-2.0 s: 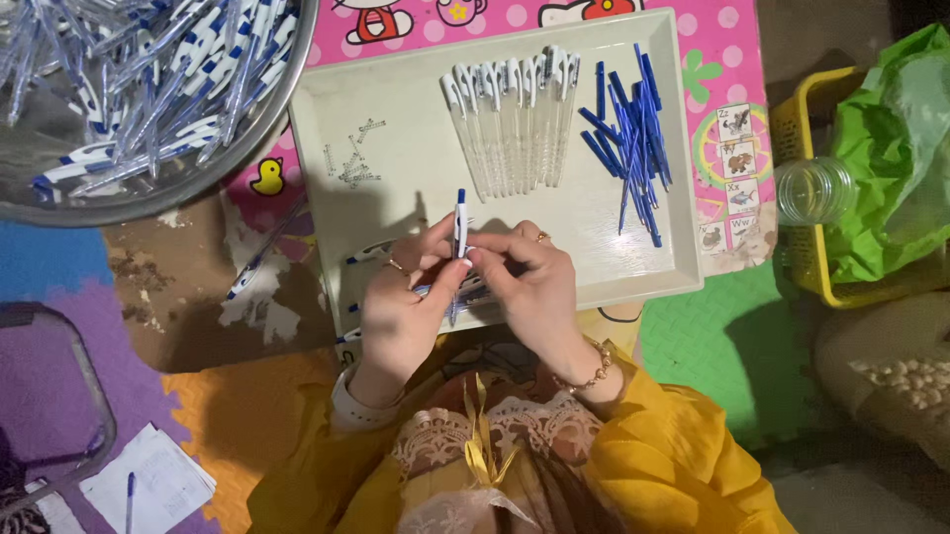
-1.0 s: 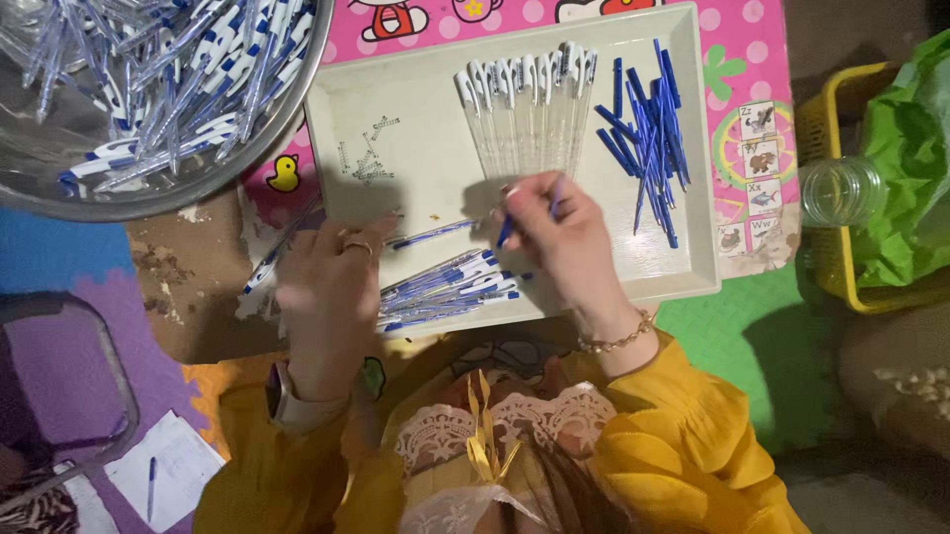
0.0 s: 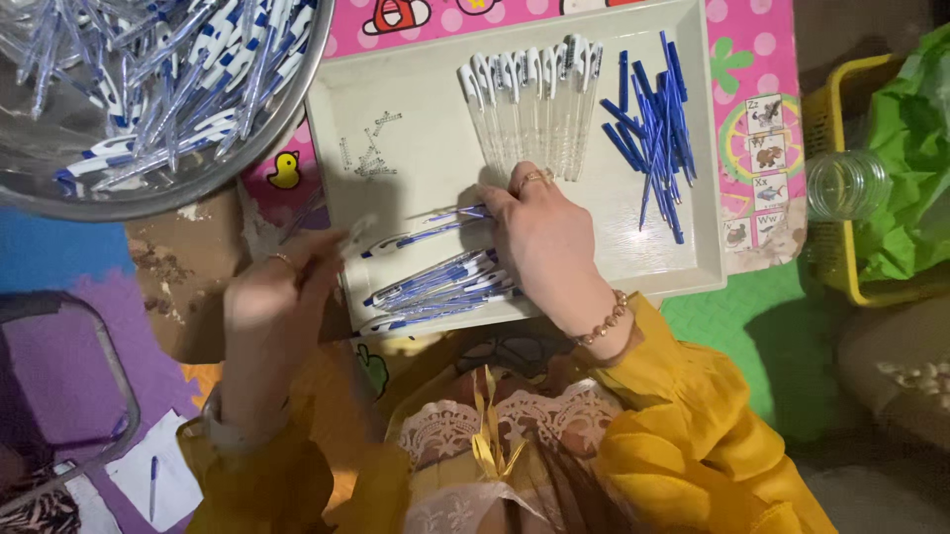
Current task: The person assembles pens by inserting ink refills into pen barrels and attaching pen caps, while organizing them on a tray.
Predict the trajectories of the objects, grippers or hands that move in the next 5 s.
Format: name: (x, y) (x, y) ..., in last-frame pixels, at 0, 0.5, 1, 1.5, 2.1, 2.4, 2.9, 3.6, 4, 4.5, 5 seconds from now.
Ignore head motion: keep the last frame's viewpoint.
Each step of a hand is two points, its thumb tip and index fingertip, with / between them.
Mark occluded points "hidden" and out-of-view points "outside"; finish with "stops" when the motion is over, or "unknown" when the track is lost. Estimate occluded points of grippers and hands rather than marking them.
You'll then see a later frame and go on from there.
clear pen barrel with white clip: (344, 245) (353, 229) (362, 215) (473, 123) (476, 131) stops
clear pen barrel with white clip: (414, 237) (414, 237) (414, 237) (414, 237) (414, 237) (414, 237) (443, 225) (480, 228) (507, 255) (518, 237) (524, 240)
blue ink refill: (448, 214) (487, 218) (612, 186) (644, 166) hidden hidden hidden hidden hidden hidden hidden
thin blue ink refill: hidden hidden hidden hidden (669, 200) (629, 230) (543, 188) (568, 217) (558, 221) (507, 239) (512, 244)
blue pen plunger cap: (477, 211) (521, 218) (657, 192) hidden hidden hidden hidden hidden hidden hidden hidden
blue pen plunger cap: (367, 254) (367, 254) (367, 254) (367, 254) hidden hidden hidden (547, 211) (521, 203) (502, 179) (503, 189)
left hand: (338, 250)/(345, 228) (366, 209)/(341, 228) (362, 216)/(348, 225) (483, 159)/(486, 132) (471, 194)/(452, 186) (433, 165)/(428, 176) (429, 231)/(419, 234) (443, 216)/(447, 207) (487, 259)/(490, 266) (487, 256)/(487, 239) (481, 257)/(473, 241)
right hand: (496, 217)/(482, 195) (538, 229)/(523, 200) (662, 196)/(653, 169) (672, 149)/(655, 121) (657, 202)/(655, 176) (604, 232)/(603, 208) (550, 190)/(546, 168) (528, 218)/(517, 227) (522, 228)/(513, 195) (511, 239)/(508, 230) (508, 243)/(503, 235)

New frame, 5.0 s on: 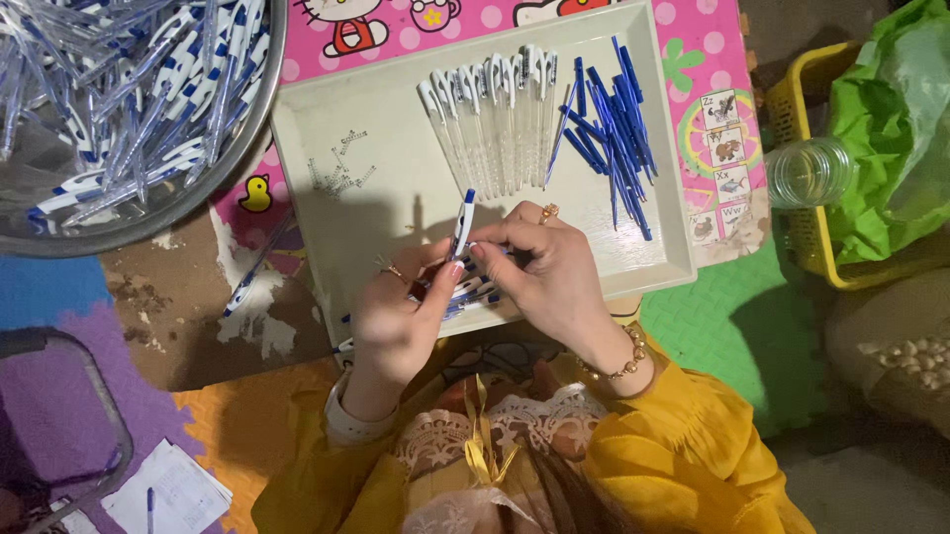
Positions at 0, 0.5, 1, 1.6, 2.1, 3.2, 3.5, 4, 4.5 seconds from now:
clear pen barrel with white clip: (459, 245) (459, 235) (447, 255) (435, 256) (353, 244) (412, 125) (430, 142) stops
clear pen barrel with white clip: hidden hidden hidden hidden hidden hidden hidden (412, 283) (437, 261)
blue ink refill: hidden hidden hidden (481, 198) (495, 181) (623, 128) hidden hidden hidden
thin blue ink refill: (479, 249) (482, 250) (506, 226) (532, 200) (560, 179) (660, 126) (642, 185) (547, 222) (466, 264)
blue pen plunger cap: (469, 196) (468, 182) (489, 198) (479, 230) (504, 195) hidden hidden hidden hidden
left hand: (453, 264)/(444, 249) (454, 253)/(444, 238) (422, 274)/(444, 273) (409, 270)/(427, 267) (345, 255)/(341, 243) (443, 168)/(422, 131) (432, 172)/(408, 123) (431, 295)/(404, 289) (425, 281)/(425, 266)
right hand: (475, 249)/(469, 241) (472, 250)/(473, 230) (514, 170)/(501, 176) (479, 192)/(484, 204) (505, 168)/(505, 175) (629, 122)/(653, 102) (608, 177)/(617, 152) (555, 222)/(554, 218) (471, 273)/(470, 259)

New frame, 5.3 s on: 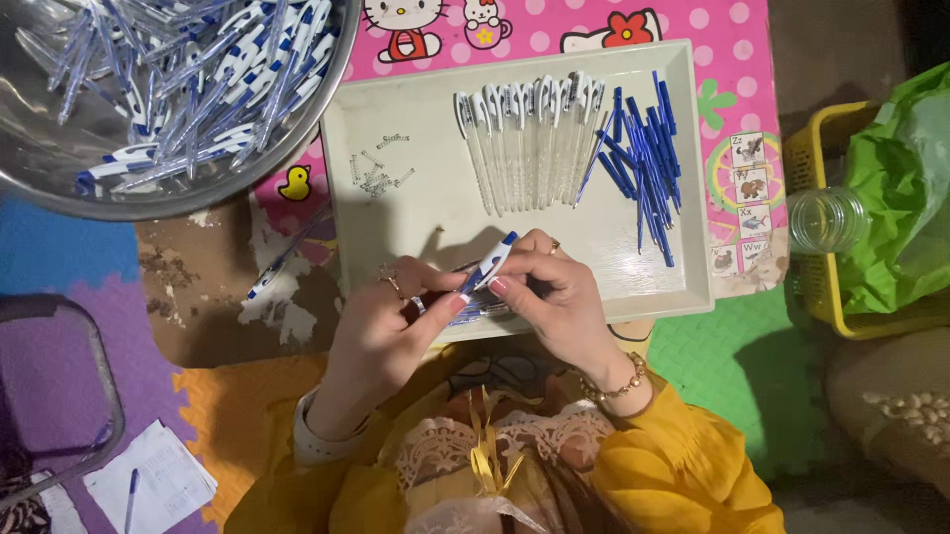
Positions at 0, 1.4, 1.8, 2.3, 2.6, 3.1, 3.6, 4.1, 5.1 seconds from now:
clear pen barrel with white clip: (475, 279) (407, 261) (378, 264) (391, 279) (354, 263) (359, 263) (392, 209) (393, 214) (475, 150)
blue ink refill: hidden hidden hidden (440, 243) (468, 200) (490, 199) (482, 213) (522, 200) (640, 217)
thin blue ink refill: hidden (574, 224) (550, 243) (504, 224) (558, 195) (569, 221) (570, 230) (622, 217) (763, 207)
blue pen plunger cap: (509, 239) (516, 257) (510, 271) (474, 274) (512, 234) (528, 237) (549, 240) (569, 242) (701, 250)
left hand: (462, 292)/(462, 275) (398, 269)/(400, 267) (370, 264)/(379, 259) (370, 277)/(387, 272) (342, 263)/(352, 258) (343, 264)/(353, 255) (422, 224)/(416, 205) (388, 223)/(393, 211) (480, 181)/(463, 137)
right hand: (494, 282)/(488, 273) (517, 224)/(519, 221) (490, 242)/(495, 234) (441, 233)/(443, 231) (508, 188)/(510, 189) (520, 199)/(523, 190) (517, 214)/(521, 204) (568, 201)/(570, 198) (690, 198)/(693, 207)

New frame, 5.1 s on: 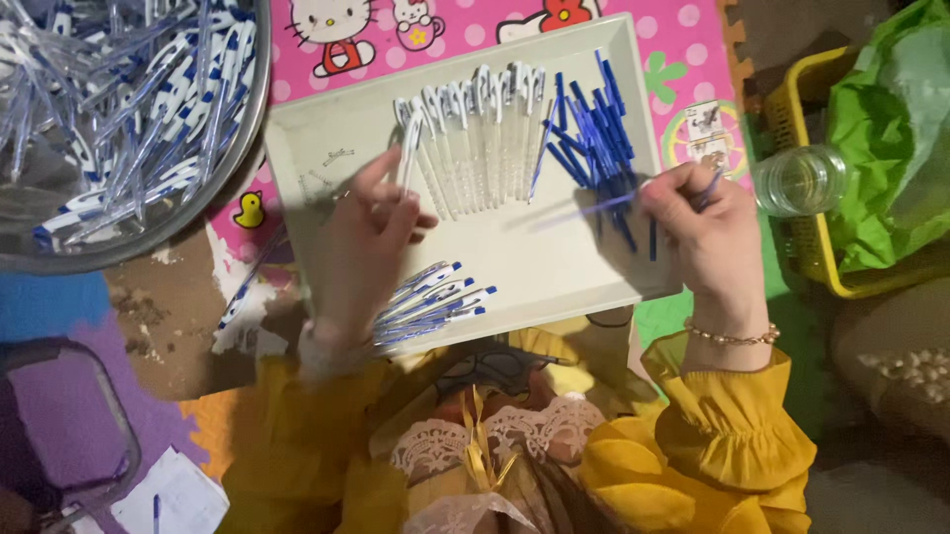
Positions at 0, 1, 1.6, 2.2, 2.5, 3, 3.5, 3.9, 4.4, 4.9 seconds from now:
clear pen barrel with white clip: hidden hidden (417, 285) (436, 280) (438, 288) (439, 293) (423, 290) (423, 286) (417, 289) (414, 282)
blue ink refill: (586, 211) (555, 173) (564, 161) stops
thin blue ink refill: (710, 187) hidden hidden (460, 298) (461, 286) (457, 290) (442, 291) hidden hidden hidden
blue pen plunger cap: hidden hidden hidden (469, 242) (459, 227) (453, 235) (437, 241) (424, 234) (425, 242) (415, 233)
left hand: (414, 195)/(395, 151) (401, 307)/(395, 293) (416, 276)/(409, 271) (422, 296)/(419, 287) (431, 298)/(436, 275) (436, 304)/(439, 271) (420, 311)/(418, 278) (415, 303)/(409, 273) (410, 310)/(410, 280) (411, 313)/(408, 284)
right hand: (635, 185)/(640, 193) (554, 160)/(562, 153) (473, 286)/(472, 296) (465, 302)/(466, 297) (465, 291)/(461, 276) (462, 293)/(453, 281) (447, 291)/(439, 281) (439, 288)/(434, 277) (435, 295)/(431, 286) (433, 290)/(427, 282)

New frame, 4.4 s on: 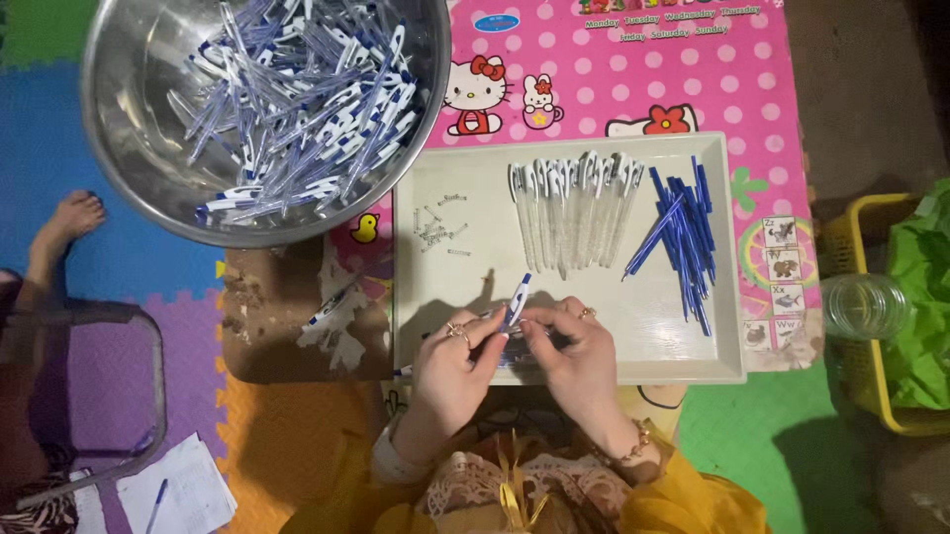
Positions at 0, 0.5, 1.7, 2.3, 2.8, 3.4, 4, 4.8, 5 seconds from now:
clear pen barrel with white clip: (509, 319) (509, 311) (466, 330) (471, 331) (483, 332) (496, 325) (474, 302) (479, 316) (445, 315)
thin blue ink refill: hidden hidden (579, 299) (558, 319) (577, 313) (585, 309) (610, 316) (601, 298) (637, 288)
blue pen plunger cap: (525, 279) (520, 270) (533, 306) (519, 336) (530, 328) (538, 334) (568, 321) (555, 314) (584, 295)
left hand: (499, 336)/(505, 309) (501, 339)/(502, 313) (469, 341)/(475, 329) (472, 335)/(476, 317) (484, 344)/(485, 319) (508, 330)/(493, 319) (490, 310)/(472, 318) (465, 324)/(472, 310) (437, 320)/(446, 305)
right hand: (524, 328)/(522, 320) (526, 323)/(522, 314) (534, 298)/(527, 294) (511, 325)/(520, 349) (525, 314)/(530, 326) (545, 295)/(529, 312) (569, 301)/(552, 298) (546, 291)/(551, 308) (581, 272)/(584, 288)

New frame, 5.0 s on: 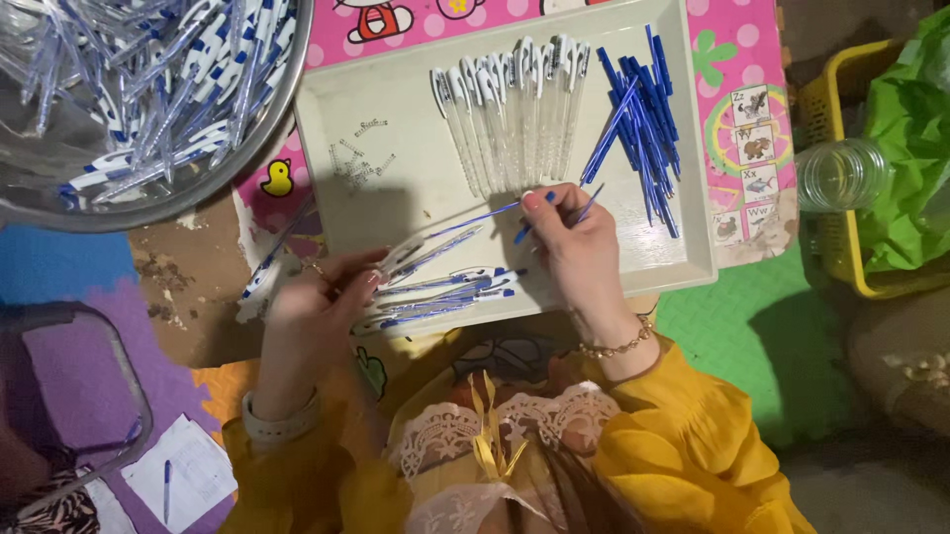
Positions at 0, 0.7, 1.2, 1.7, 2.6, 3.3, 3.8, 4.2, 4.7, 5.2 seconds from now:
clear pen barrel with white clip: (382, 268) (346, 241) (433, 176) (471, 130) (461, 138) stops
clear pen barrel with white clip: (432, 255) (432, 255) (432, 255) (432, 255) (427, 217) (449, 248) (452, 264) (452, 262) (443, 271) (416, 278)
blue ink refill: (475, 218) (497, 221) (629, 216) (642, 121) (592, 156) (592, 156) (592, 156) (592, 156) (592, 156) hidden
thin blue ink refill: (588, 203) (601, 218) (718, 160) (695, 78) (543, 267) (483, 253) (476, 258) (475, 255) (547, 221) (603, 197)
blue pen plunger cap: (531, 221) (546, 227) (686, 199) hidden hidden hidden hidden hidden hidden hidden
blue pen plunger cap: hidden (373, 288) hidden hidden (379, 180) (432, 188) (448, 200) (457, 204) (490, 216) (535, 214)
left hand: (373, 276)/(383, 256) (337, 250)/(338, 230) (427, 189)/(429, 158) (467, 149)/(457, 111) (420, 239)/(363, 210) (466, 269)/(458, 210) (473, 280)/(461, 225) (464, 282)/(449, 235) (444, 283)/(456, 250) (412, 303)/(421, 275)
right hand: (524, 195)/(530, 213) (537, 205)/(541, 212) (670, 161)/(671, 172) (654, 84)/(666, 73) (489, 255)/(483, 244) (486, 260)/(479, 248) (476, 262)/(477, 252) (480, 258)/(478, 254) (473, 228)/(474, 223) (551, 177)/(554, 188)

